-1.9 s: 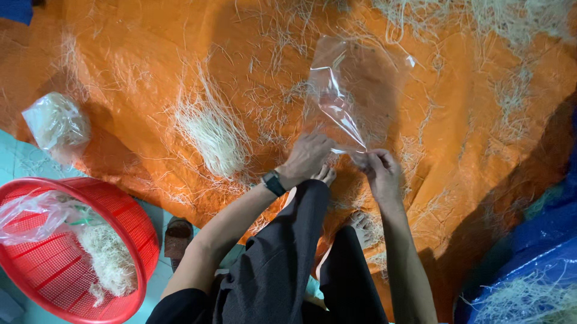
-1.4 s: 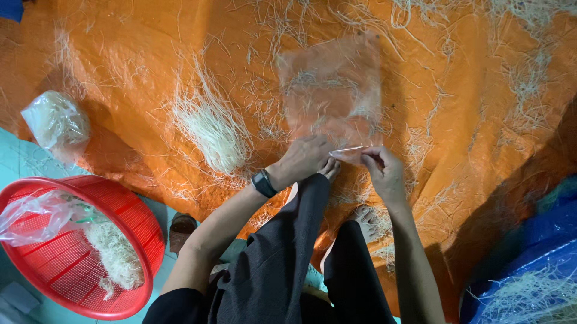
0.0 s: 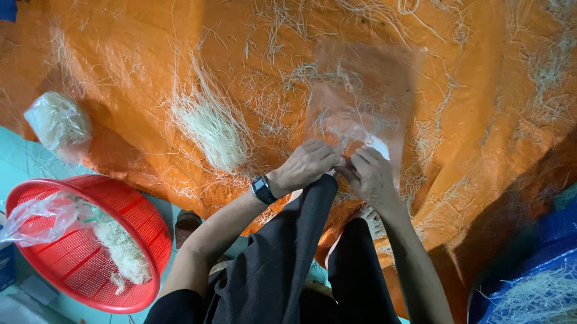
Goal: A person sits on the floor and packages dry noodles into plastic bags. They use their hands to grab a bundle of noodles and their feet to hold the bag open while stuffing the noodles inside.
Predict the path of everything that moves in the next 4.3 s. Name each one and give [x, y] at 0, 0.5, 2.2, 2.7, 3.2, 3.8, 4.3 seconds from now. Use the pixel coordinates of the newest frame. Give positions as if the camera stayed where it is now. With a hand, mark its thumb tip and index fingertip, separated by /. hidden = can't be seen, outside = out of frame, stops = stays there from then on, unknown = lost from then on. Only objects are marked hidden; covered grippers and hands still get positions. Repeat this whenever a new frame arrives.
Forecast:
empty clear plastic bag: [362, 103] [358, 112] [324, 120] [312, 140] [353, 85] [360, 91] [335, 88]
left hand: [337, 163]/[335, 166] [337, 167]/[333, 170] [339, 142]/[335, 167] [338, 149]/[336, 165] [340, 162]/[345, 159] [334, 153]/[331, 150] [327, 159]/[327, 159]
right hand: [338, 170]/[349, 172] [337, 173]/[342, 174] [336, 147]/[350, 156] [349, 145]/[355, 156] [342, 170]/[351, 165] [330, 162]/[341, 166] [340, 157]/[342, 160]

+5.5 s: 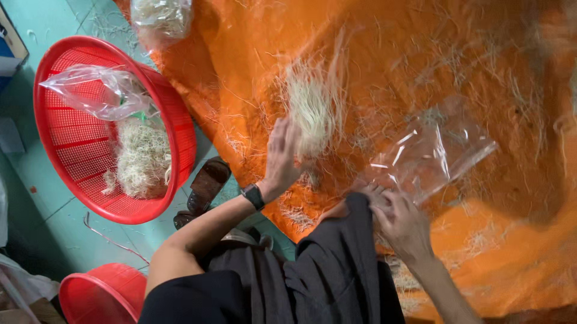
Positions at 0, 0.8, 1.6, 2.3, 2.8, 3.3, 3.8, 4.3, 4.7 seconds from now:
thick straight noodle bundle: [313, 108] [320, 107] [321, 118] [320, 117] [320, 117] [320, 117] [320, 117] [346, 122] [348, 123]
thin bunch of straight noodles: hidden hidden [570, 246] [454, 221] [468, 238] [468, 245] [459, 241] stops
left hand: [318, 166]/[299, 131] [321, 163]/[328, 147] [329, 169]/[338, 159] [437, 250]/[428, 237] [443, 230]/[440, 229] [437, 226]/[434, 221] [347, 153]/[341, 124] [339, 165]/[341, 135] [347, 164]/[352, 158]
right hand: [377, 211]/[385, 202] [318, 124]/[348, 105] [569, 281]/[561, 281] [452, 261]/[457, 255] [440, 264]/[445, 264] [451, 272]/[451, 274] [470, 287]/[478, 286] [353, 168]/[360, 153] [350, 163]/[348, 163]

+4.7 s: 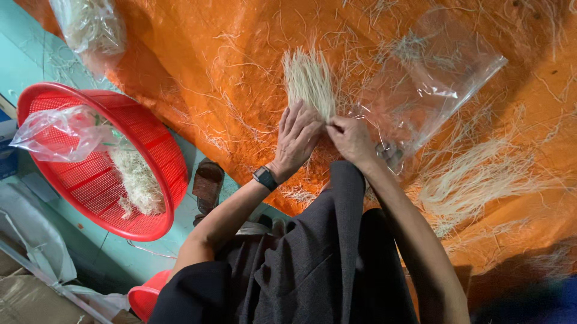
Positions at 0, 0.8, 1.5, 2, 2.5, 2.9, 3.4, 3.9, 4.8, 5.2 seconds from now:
left hand: [322, 136]/[324, 128] [335, 144]/[339, 135] unknown
right hand: [328, 133]/[327, 133] [543, 280]/[543, 270] outside outside outside outside [481, 297]/[513, 304] outside outside [506, 288]/[530, 282]

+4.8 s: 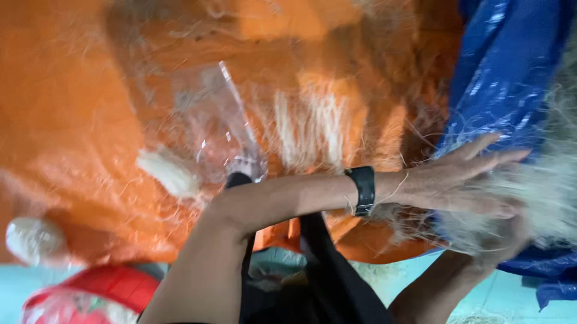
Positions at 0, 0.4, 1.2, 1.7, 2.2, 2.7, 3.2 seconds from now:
thick straight noodle bundle: [170, 172] [170, 172] [170, 172] [170, 174] [165, 175] [320, 154] [327, 156]
tangled noodle clump: [496, 207] [420, 184] [300, 147] [300, 147] [300, 147] hidden hidden
left hand: [506, 220]/[535, 159] [371, 197]/[376, 205] [151, 180]/[148, 169] [174, 196]/[162, 195] [181, 206]/[176, 198] [282, 186]/[284, 188] [279, 175]/[281, 179]
right hand: [488, 212]/[490, 198] [408, 175]/[420, 156] [305, 158]/[323, 134] [202, 193]/[197, 170] [172, 202]/[187, 200] [323, 196]/[326, 207] [366, 180]/[366, 198]

